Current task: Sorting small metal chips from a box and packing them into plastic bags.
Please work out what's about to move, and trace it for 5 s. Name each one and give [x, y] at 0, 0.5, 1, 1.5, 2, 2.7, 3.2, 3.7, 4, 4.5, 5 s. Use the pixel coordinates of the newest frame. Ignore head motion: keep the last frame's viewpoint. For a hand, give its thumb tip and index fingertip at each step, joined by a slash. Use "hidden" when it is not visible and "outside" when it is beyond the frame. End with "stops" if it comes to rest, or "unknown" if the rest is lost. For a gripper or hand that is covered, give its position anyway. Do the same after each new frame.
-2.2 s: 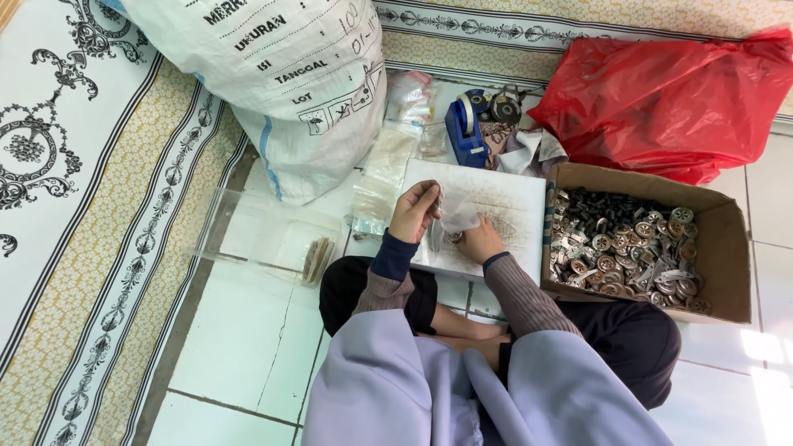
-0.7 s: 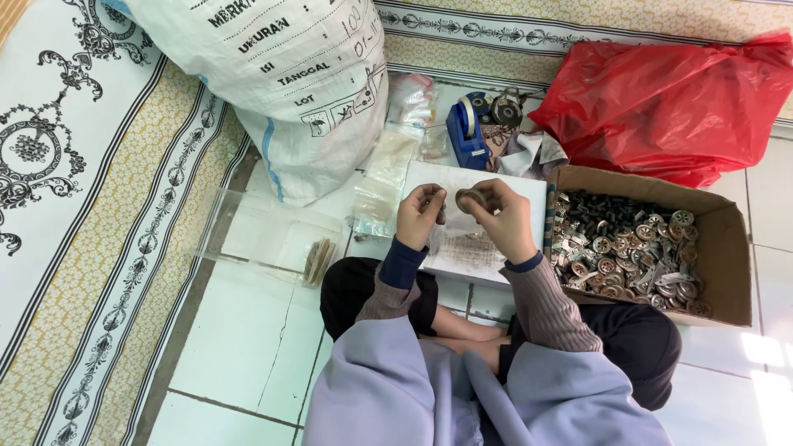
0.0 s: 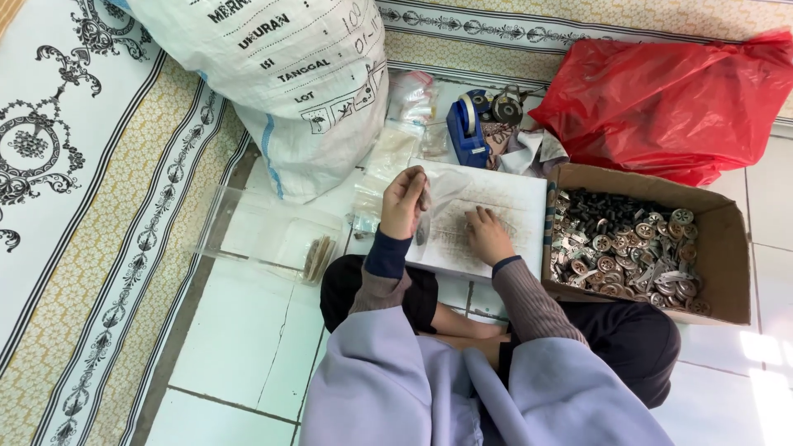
clear plastic bag: [435, 207] [454, 222] [456, 227] [465, 232] [495, 185] [477, 188] [477, 194] [508, 182] [525, 188] [512, 189] [482, 207]
left hand: [420, 176]/[422, 171] [437, 187]/[441, 183] [453, 190]/[456, 187] [462, 198]/[468, 194] [472, 245]/[469, 210] [471, 256]/[471, 233] [478, 253]/[477, 239] [481, 236]/[474, 226] [483, 241]/[479, 224] [478, 237]/[474, 221] [473, 235]/[463, 199]
right hand: [472, 232]/[466, 214] [479, 228]/[482, 221] [466, 204]/[474, 186] [454, 242]/[457, 212] [486, 211]/[486, 220] [494, 238]/[482, 238] [499, 239]/[491, 230] [503, 231]/[499, 224] [503, 238]/[510, 233] [499, 244]/[499, 230] [504, 234]/[500, 233]

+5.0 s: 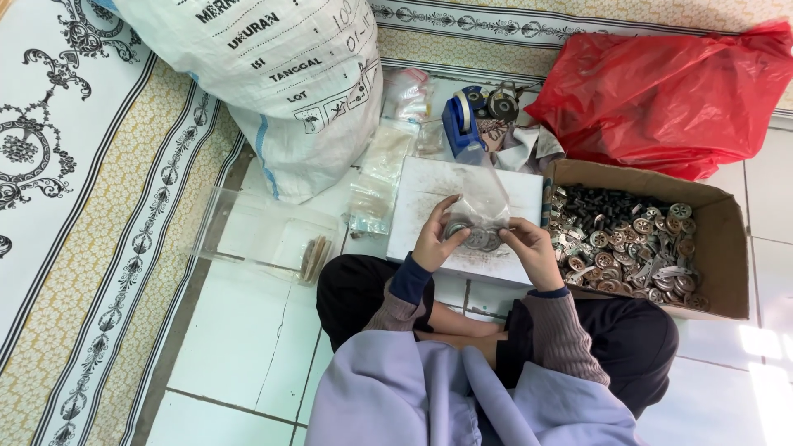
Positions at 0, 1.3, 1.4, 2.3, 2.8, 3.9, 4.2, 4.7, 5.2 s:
clear plastic bag: [478, 204] [494, 208] [498, 220] [513, 243] [508, 260] [490, 184] [496, 157] [472, 217] [467, 210]
left hand: [469, 233]/[459, 197] [464, 236]/[465, 237] [469, 238]/[470, 237] [475, 250]/[472, 245] [489, 254]/[485, 249] [475, 158]/[471, 153] [470, 160]/[468, 156] [460, 170]/[456, 169] [455, 192]/[452, 178]
right hand: [501, 232]/[496, 230] [506, 246]/[504, 241] [508, 245]/[508, 242] [540, 249]/[528, 249] [539, 259]/[528, 257] [513, 184]/[513, 176] [518, 173]/[515, 166] [503, 198]/[500, 191] [487, 203]/[491, 186]

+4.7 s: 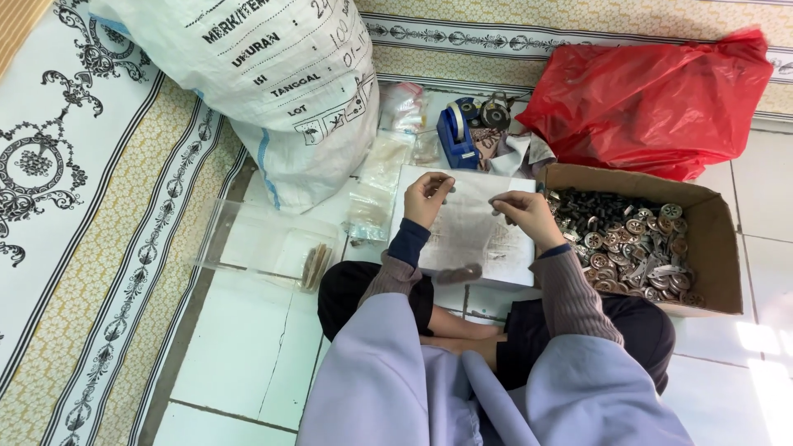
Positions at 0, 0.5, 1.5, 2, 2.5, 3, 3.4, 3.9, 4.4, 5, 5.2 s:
clear plastic bag: [467, 225] [462, 219] [462, 233] [466, 213] [474, 241] [470, 229] [466, 228] [468, 232] [467, 235] [474, 231] [475, 231]
left hand: [453, 181]/[449, 179] [449, 203]/[446, 188] [449, 244]/[438, 238] [454, 223]/[454, 221] [460, 244]/[458, 235] [447, 217]/[433, 199] [466, 257]/[468, 238] [464, 268]/[464, 248] [456, 227]/[458, 205] stops
right hand: [496, 206]/[493, 200] [481, 212]/[484, 195] [477, 243]/[491, 232] [479, 229]/[481, 224] [498, 243]/[501, 232] [490, 220]/[502, 207] [472, 259]/[472, 238] [471, 262]/[473, 254] [465, 231]/[467, 209] [484, 194]/[495, 174] [486, 193]/[487, 186]

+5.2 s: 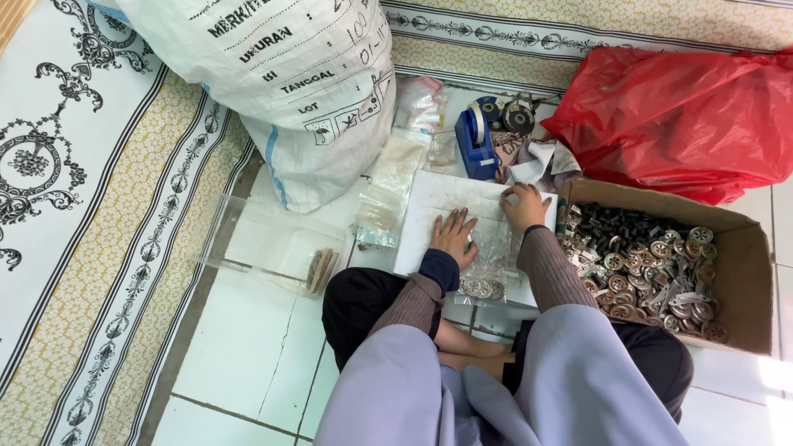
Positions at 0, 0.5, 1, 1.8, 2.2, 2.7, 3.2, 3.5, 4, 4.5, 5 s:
clear plastic bag: [487, 244] [487, 251] [489, 255] [486, 258] stops
left hand: [473, 242]/[477, 217] [477, 213]/[482, 207] [472, 212]/[476, 210] [474, 214]/[474, 202] [468, 211]/[469, 206] [470, 214]/[472, 209] [470, 217]/[469, 219] [476, 218]/[468, 218] [473, 222]/[472, 218] [474, 224]/[471, 214] [469, 228]/[472, 227]
right hand: [501, 204]/[502, 197] [505, 215]/[504, 199] [511, 222]/[506, 218] [508, 223]/[511, 208] [516, 222]/[516, 217] [511, 220]/[509, 215] [513, 224]/[509, 223] [507, 225]/[511, 218] [507, 230]/[508, 221] [505, 233]/[505, 227] [513, 232]/[511, 229]

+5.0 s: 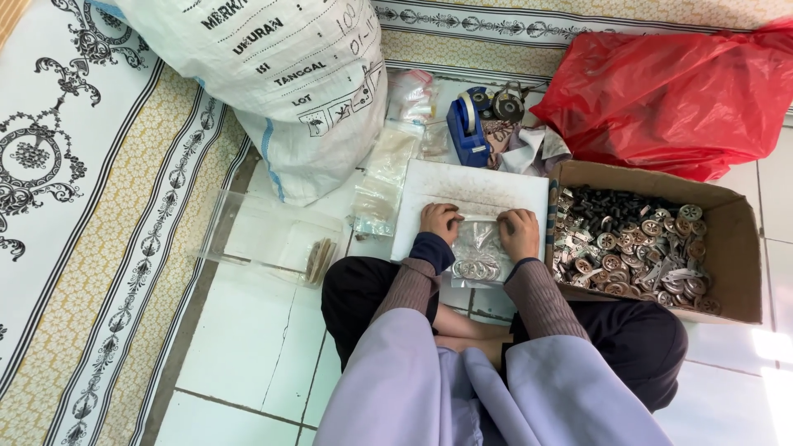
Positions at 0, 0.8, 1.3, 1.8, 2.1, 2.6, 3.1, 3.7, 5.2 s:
left hand: [459, 220]/[461, 219] [459, 224]/[457, 223] [459, 226]/[456, 218] [460, 229]/[461, 228] [463, 228]/[459, 219] [462, 234]/[460, 234] [469, 236]/[464, 225] [467, 239]/[462, 237] [473, 224]/[463, 254]
right hand: [502, 222]/[499, 219] [501, 228]/[498, 225] [492, 232]/[496, 221] [500, 236]/[498, 232] [495, 237]/[499, 231] [498, 237]/[499, 234] [497, 243]/[498, 235] [495, 248]/[496, 247] [525, 239]/[520, 222]

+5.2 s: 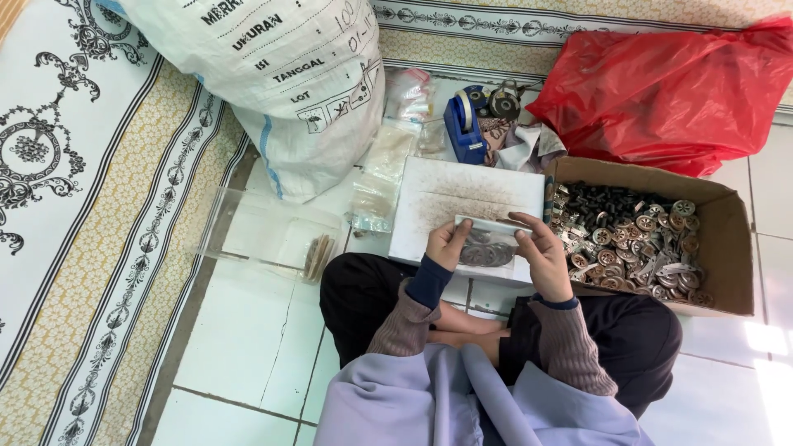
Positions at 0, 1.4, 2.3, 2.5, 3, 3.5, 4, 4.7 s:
clear plastic bag: [488, 244] [449, 241] [411, 220] stops
strip of clear tape: hidden hidden hidden hidden [484, 138] [481, 156] [480, 160] [508, 157]
left hand: [471, 219]/[461, 249] [443, 230]/[441, 226] [397, 210]/[402, 208] stops
right hand: [523, 234]/[517, 218] [471, 227]/[467, 217] [479, 145]/[481, 147] [481, 146]/[483, 146] [483, 143]/[485, 147] [480, 164]/[482, 165] [479, 168]/[485, 170] [504, 150]/[504, 142]

